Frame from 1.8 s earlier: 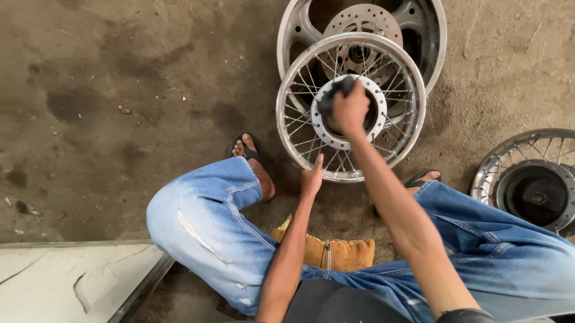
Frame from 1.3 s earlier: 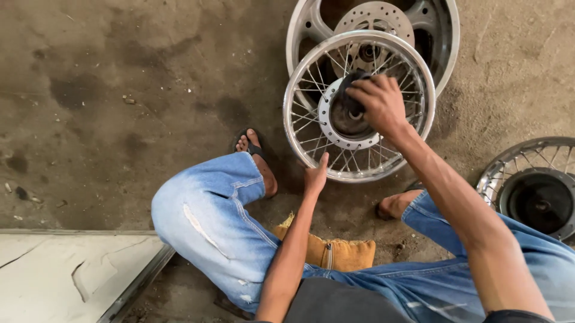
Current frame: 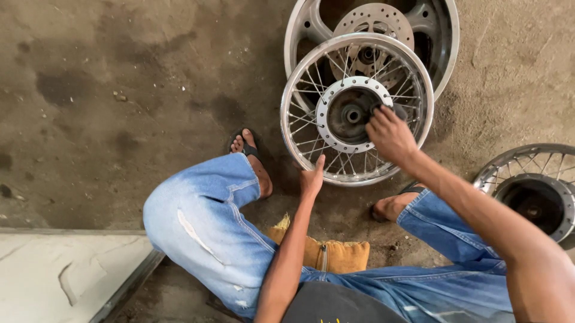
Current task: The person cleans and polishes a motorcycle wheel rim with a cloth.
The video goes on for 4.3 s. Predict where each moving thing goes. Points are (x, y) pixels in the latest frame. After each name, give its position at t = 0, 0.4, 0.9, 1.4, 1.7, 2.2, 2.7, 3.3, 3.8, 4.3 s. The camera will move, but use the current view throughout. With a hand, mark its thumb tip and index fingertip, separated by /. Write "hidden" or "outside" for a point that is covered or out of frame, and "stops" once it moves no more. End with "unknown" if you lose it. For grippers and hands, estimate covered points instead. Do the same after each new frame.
dark grey cloth: (388, 113) (390, 98) (383, 111) (330, 131) (355, 138) (335, 140) (325, 118) (345, 88) (345, 98) (361, 88)
right hand: (380, 136)/(369, 123) (386, 118)/(375, 105) (385, 132)/(369, 118) (332, 138)/(335, 121) (358, 149)/(358, 139) (339, 150)/(342, 136) (324, 118)/(334, 105) (351, 88)/(368, 84) (329, 105)/(353, 93) (356, 98)/(367, 87)

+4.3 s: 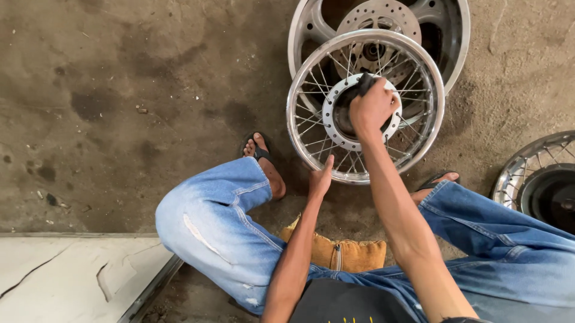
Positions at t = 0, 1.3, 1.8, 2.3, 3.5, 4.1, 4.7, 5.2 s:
dark grey cloth: (367, 85) (355, 84) (373, 128) (373, 128) (349, 106) (349, 118) (354, 111) (349, 115)
left hand: (332, 157)/(312, 155) (334, 156)/(306, 156) (333, 155)/(305, 157) (331, 155)/(301, 159) (329, 159)/(299, 161) (331, 158)/(300, 159) (332, 158)/(300, 163) (330, 157)/(303, 155)
right hand: (362, 96)/(373, 84) (363, 104)/(346, 95) (368, 139)/(380, 131) (377, 134)/(371, 124) (350, 103)/(354, 100) (350, 130)/(342, 113) (354, 124)/(348, 111) (357, 135)/(349, 124)

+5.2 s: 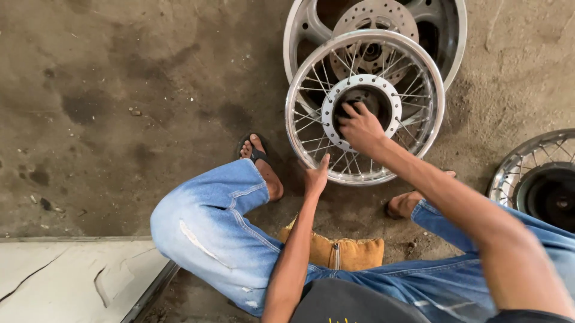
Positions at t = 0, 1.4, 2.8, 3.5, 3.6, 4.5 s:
dark grey cloth: (347, 113) (361, 109) (373, 118) (381, 97) (382, 82) (347, 105)
right hand: (355, 134)/(347, 122) (351, 110)/(370, 115) (369, 119)/(375, 119) (377, 108)/(381, 105) (390, 98)/(395, 86) (344, 115)/(351, 105)

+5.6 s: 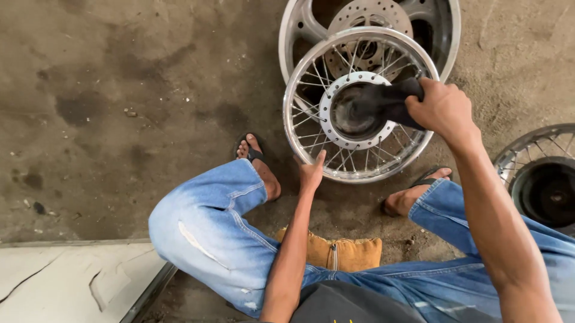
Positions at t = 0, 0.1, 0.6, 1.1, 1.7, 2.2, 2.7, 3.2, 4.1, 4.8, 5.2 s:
dark grey cloth: (391, 101) (389, 97) (353, 104) (351, 103) (352, 108) (353, 102) (352, 106) (364, 102) (351, 104) (348, 103) (369, 123)
right hand: (410, 101)/(416, 96) (406, 102)/(412, 96) (345, 124)/(342, 101) (342, 116)/(342, 110) (349, 128)/(339, 112) (344, 109)/(363, 102) (359, 118)/(349, 103) (359, 99)/(374, 101) (342, 115)/(355, 99) (340, 110)/(340, 104) (365, 135)/(368, 138)

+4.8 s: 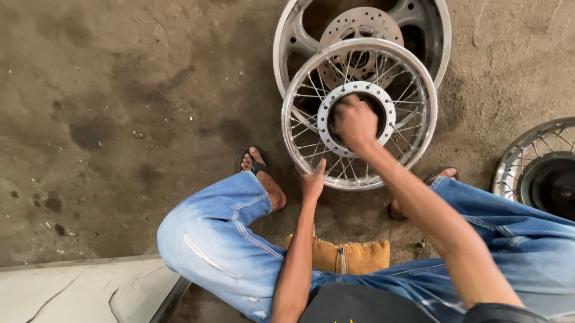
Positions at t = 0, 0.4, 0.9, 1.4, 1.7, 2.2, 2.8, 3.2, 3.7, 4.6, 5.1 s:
dark grey cloth: (346, 109) (370, 127) (355, 155) (341, 150) (350, 148) (364, 102) (355, 106) (355, 112) (352, 109) (347, 115) (351, 111)
right hand: (339, 117)/(338, 112) (367, 139)/(370, 142) (347, 148)/(344, 134) (339, 129)/(344, 122) (346, 158)/(349, 135) (350, 114)/(356, 104) (338, 128)/(338, 115) (345, 110)/(364, 115) (339, 135)/(338, 117) (348, 135)/(337, 124) (345, 132)/(341, 113)

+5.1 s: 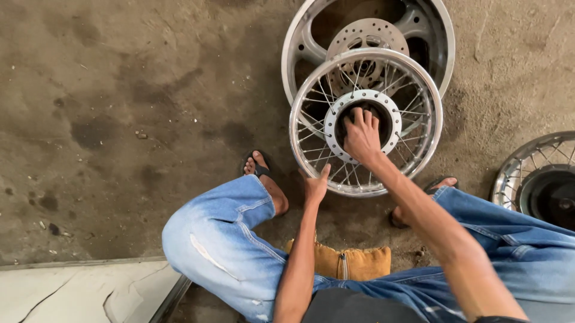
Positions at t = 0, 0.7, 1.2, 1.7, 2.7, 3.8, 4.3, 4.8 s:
chrome spoked wheel with silver hub: (365, 123) (364, 125) (363, 123) (363, 118) (361, 123) (352, 113) stops
dark grey cloth: (356, 117) (353, 124) (387, 127) (366, 150) (361, 117) (351, 103) (349, 111) (355, 107)
left hand: (329, 165)/(298, 167) (328, 166)/(299, 166) (327, 164)/(299, 163) (327, 160)/(300, 161) (326, 163)/(298, 164) (352, 175)/(353, 179) (301, 145)/(288, 152) (288, 123)/(285, 129)
right hand: (350, 136)/(346, 118) (348, 141)/(340, 128) (385, 144)/(378, 134) (357, 155)/(360, 148) (350, 116)/(361, 117) (337, 124)/(335, 111) (350, 137)/(339, 130) (344, 114)/(351, 103)

